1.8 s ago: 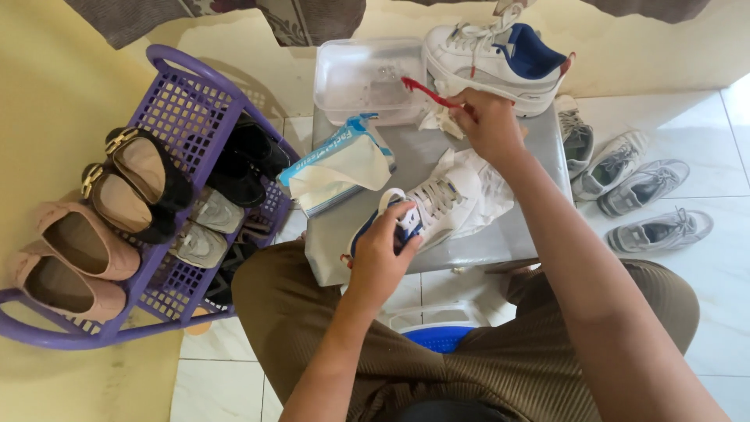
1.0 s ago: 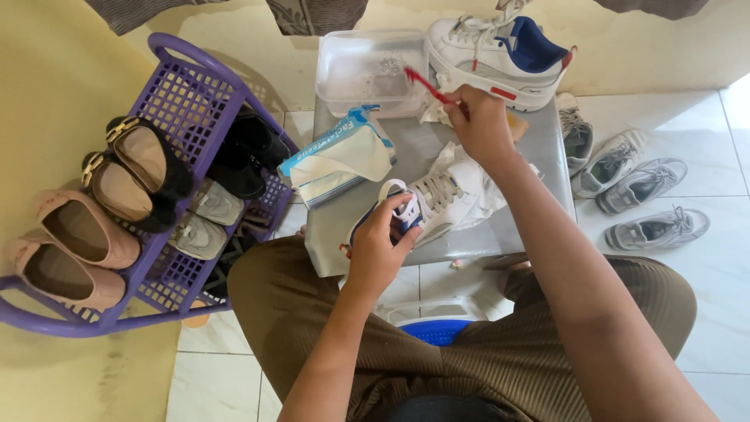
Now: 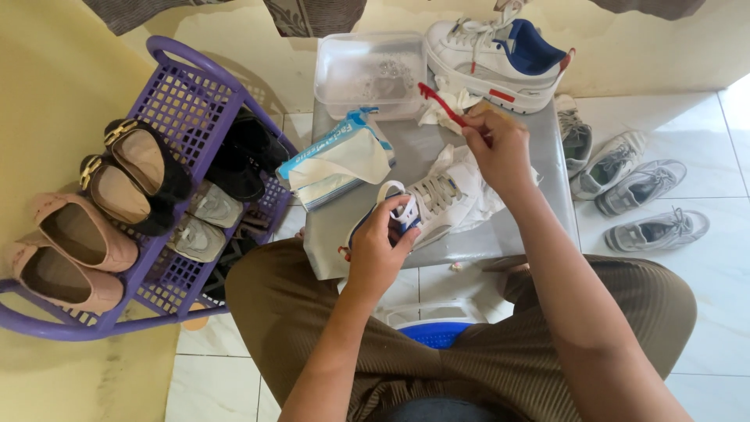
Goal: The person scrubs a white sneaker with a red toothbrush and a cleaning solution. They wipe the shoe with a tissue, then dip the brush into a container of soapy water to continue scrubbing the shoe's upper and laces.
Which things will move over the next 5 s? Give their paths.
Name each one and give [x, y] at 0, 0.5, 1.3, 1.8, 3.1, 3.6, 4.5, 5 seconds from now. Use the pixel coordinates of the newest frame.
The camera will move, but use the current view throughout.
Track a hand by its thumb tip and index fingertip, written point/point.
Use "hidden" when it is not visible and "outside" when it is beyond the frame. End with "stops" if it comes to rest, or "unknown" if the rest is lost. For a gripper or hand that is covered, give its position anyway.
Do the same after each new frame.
red toothbrush: [450, 111] [470, 188] [464, 192] [471, 189] [469, 194] [458, 199] [452, 187] [451, 202]
left hand: [419, 228]/[406, 197] [415, 218]/[392, 186] [410, 218]/[384, 180] [413, 217]/[387, 179] stops
right hand: [466, 126]/[467, 120] [493, 201]/[485, 191] [482, 201]/[479, 194] [487, 199]/[486, 194] [485, 206]/[486, 205] [474, 215]/[475, 208] [475, 204]/[471, 199] [471, 216]/[468, 211]

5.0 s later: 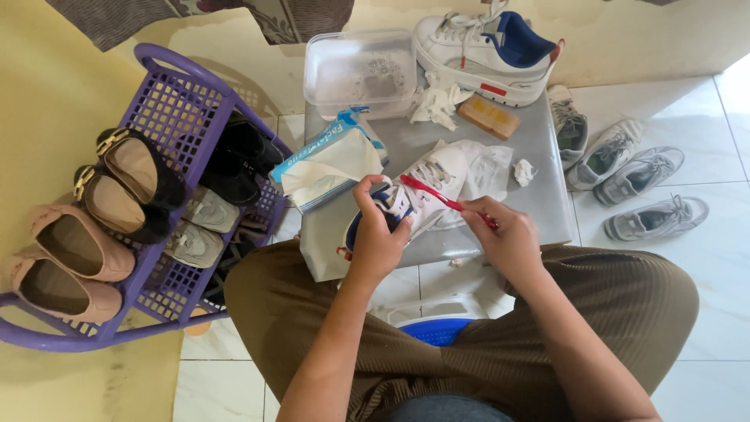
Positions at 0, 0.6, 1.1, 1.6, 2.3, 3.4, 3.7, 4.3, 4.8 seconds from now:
red toothbrush: [444, 199] [451, 212] [465, 204] [469, 198] [468, 202] [455, 214] [463, 210] [453, 216] [458, 198]
right hand: [465, 213]/[462, 208] [468, 224]/[466, 217] [482, 214]/[483, 213] [486, 209]/[487, 207] [486, 214]/[485, 214] [469, 222]/[469, 218] [479, 216]/[481, 215] [468, 221]/[470, 220] [475, 205]/[477, 202]

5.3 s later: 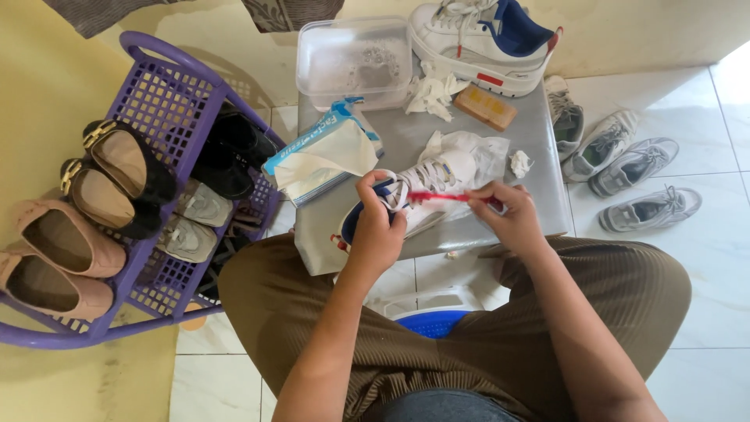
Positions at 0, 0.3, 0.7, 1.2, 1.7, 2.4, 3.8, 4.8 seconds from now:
red toothbrush: [452, 197] [454, 192] [456, 184] [452, 206] [466, 197] [444, 200] [463, 204] [504, 161]
white sneaker with blue lining: [409, 196] [409, 196] [410, 196] [411, 196] [411, 197] [414, 196] [415, 196] [403, 179]
left hand: [403, 212]/[385, 175] [406, 215]/[390, 183] [407, 214]/[390, 182] [404, 214]/[383, 182] [404, 214]/[383, 180] [411, 216]/[390, 184] [408, 214]/[387, 183] [415, 220]/[414, 209]
right hand: [469, 204]/[468, 198] [471, 203]/[471, 199] [473, 195]/[475, 189] [469, 211]/[470, 206] [484, 210]/[484, 205] [463, 216]/[463, 213] [484, 221]/[485, 216] [531, 192]/[527, 183]

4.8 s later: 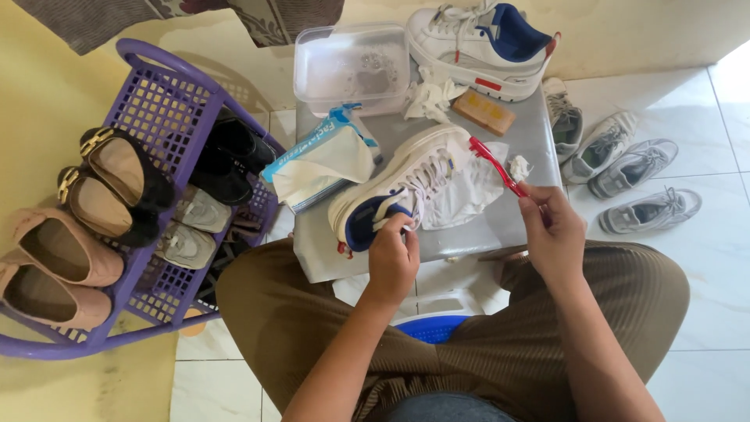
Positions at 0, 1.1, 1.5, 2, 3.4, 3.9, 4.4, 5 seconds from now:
red toothbrush: [500, 169] [445, 213] [472, 187] [443, 214] [478, 178] [463, 189] [498, 164] [448, 205]
left hand: [412, 228]/[410, 218] [417, 236]/[397, 216] [417, 239]/[404, 222] [419, 237]/[417, 221] [419, 242]/[418, 228] [420, 242]/[419, 229] [418, 242]/[416, 230] [416, 236]/[412, 223]
right hand: [527, 200]/[523, 191] [476, 237]/[472, 233] [493, 216]/[490, 215] [470, 236]/[468, 234] [502, 201]/[502, 204] [482, 213]/[483, 211] [517, 187]/[517, 184] [473, 228]/[471, 226]

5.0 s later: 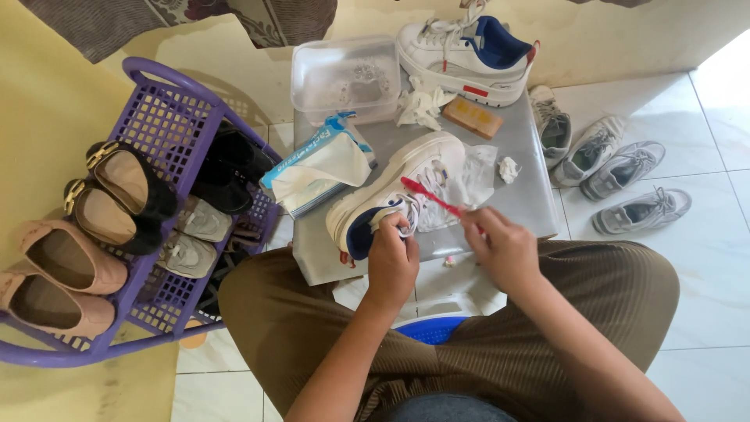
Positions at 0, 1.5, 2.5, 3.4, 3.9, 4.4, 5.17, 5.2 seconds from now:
red toothbrush: [441, 202] [451, 183] [443, 190] [460, 188] [438, 214] [447, 211] [445, 184] [442, 190]
left hand: [411, 233]/[406, 220] [405, 227]/[396, 211] [393, 207]/[375, 189] [378, 198]/[358, 183] [390, 207]/[379, 187] stops
right hand: [466, 223]/[463, 222] [471, 207]/[469, 202] [459, 215]/[459, 212] [472, 216]/[473, 213] [449, 244]/[450, 241] [462, 239]/[463, 234] [453, 214]/[452, 210] [451, 214]/[451, 210]

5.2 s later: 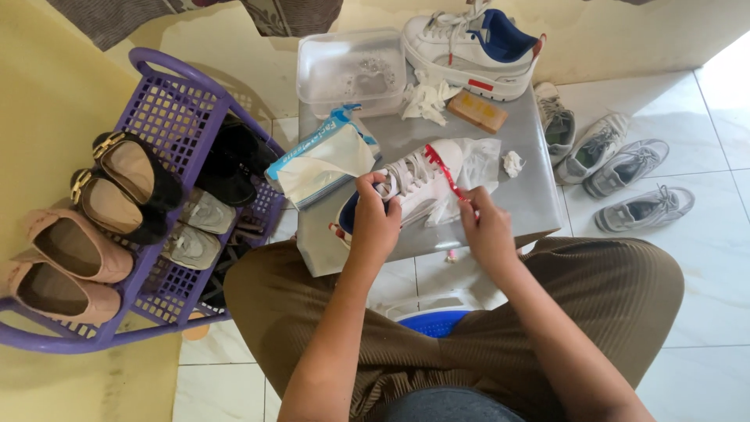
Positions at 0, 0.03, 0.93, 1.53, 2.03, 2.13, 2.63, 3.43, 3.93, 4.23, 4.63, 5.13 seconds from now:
red toothbrush: [450, 178] [446, 185] [423, 204] [438, 186] [443, 177] [451, 169] [442, 178] [451, 167] [454, 173] [459, 169] [451, 181] [436, 208]
left hand: [397, 201]/[383, 182] [396, 201]/[384, 182] [396, 202]/[383, 182] [397, 201]/[383, 183] [396, 202]/[382, 181] [395, 202]/[382, 182] [395, 202]/[382, 183] [398, 202]/[384, 181] [396, 200]/[383, 180] [401, 206]/[380, 187] [405, 209]/[378, 194] [405, 210]/[380, 201]
right hand: [458, 208]/[457, 204] [456, 208]/[456, 204] [440, 231]/[440, 229] [452, 211]/[451, 204] [456, 199]/[456, 191] [466, 189]/[465, 182] [457, 203]/[456, 194] [463, 192]/[461, 186] [467, 196]/[467, 189] [474, 191]/[472, 184] [467, 204]/[466, 200] [452, 228]/[450, 219]

